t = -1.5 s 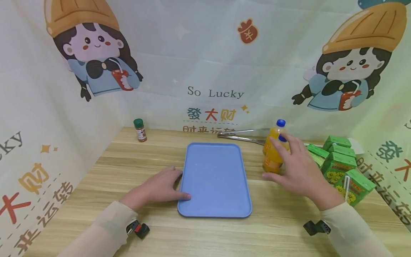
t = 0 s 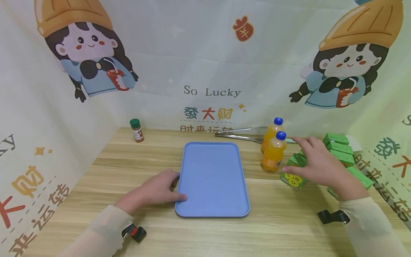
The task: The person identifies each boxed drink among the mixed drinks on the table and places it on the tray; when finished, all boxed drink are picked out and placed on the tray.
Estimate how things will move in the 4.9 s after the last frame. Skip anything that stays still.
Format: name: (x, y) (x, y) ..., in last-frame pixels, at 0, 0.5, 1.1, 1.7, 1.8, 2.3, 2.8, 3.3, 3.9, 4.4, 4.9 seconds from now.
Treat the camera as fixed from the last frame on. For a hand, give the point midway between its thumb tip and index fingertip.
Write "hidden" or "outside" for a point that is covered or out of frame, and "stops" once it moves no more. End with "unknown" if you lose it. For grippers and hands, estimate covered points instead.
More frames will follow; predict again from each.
right hand: (276, 152) (278, 155) (278, 157) (280, 161) (280, 161) (282, 163) (284, 163) stops

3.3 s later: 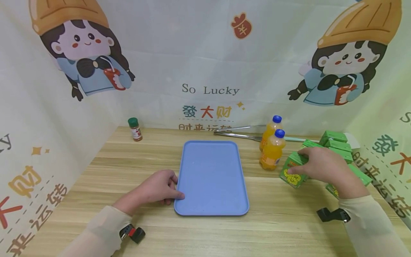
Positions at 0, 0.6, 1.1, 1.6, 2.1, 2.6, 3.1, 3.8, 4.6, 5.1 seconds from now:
green chrysanthemum tea carton: (294, 169) (294, 170) (294, 170) (294, 170) (293, 170) (292, 171) (290, 171) (285, 170) (265, 163) (234, 154)
right hand: (282, 160) (282, 158) (282, 158) (282, 158) (281, 158) (279, 159) (277, 159) (272, 159) (252, 155) (223, 146)

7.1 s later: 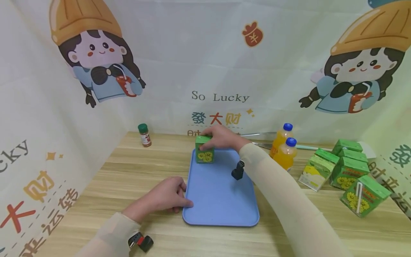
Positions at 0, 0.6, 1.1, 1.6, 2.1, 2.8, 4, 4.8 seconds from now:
right hand: (195, 142) (195, 141) (200, 141) (213, 148) (236, 161) (261, 165) (286, 153) (291, 155)

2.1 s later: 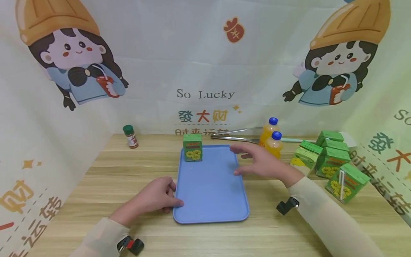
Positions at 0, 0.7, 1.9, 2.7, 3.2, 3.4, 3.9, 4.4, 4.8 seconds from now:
right hand: (225, 157) (248, 160) (272, 147) (278, 148) (282, 150) (284, 151) (284, 152) stops

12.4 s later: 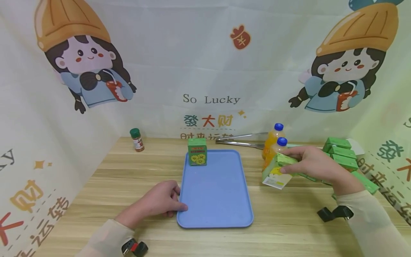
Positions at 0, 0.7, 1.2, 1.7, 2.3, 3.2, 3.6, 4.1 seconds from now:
yellow, white and light green drink carton: (279, 171) (253, 169) (235, 162) (219, 160) (204, 162) (197, 163) stops
right hand: (267, 158) (243, 159) (226, 152) (209, 151) (194, 153) (187, 156) stops

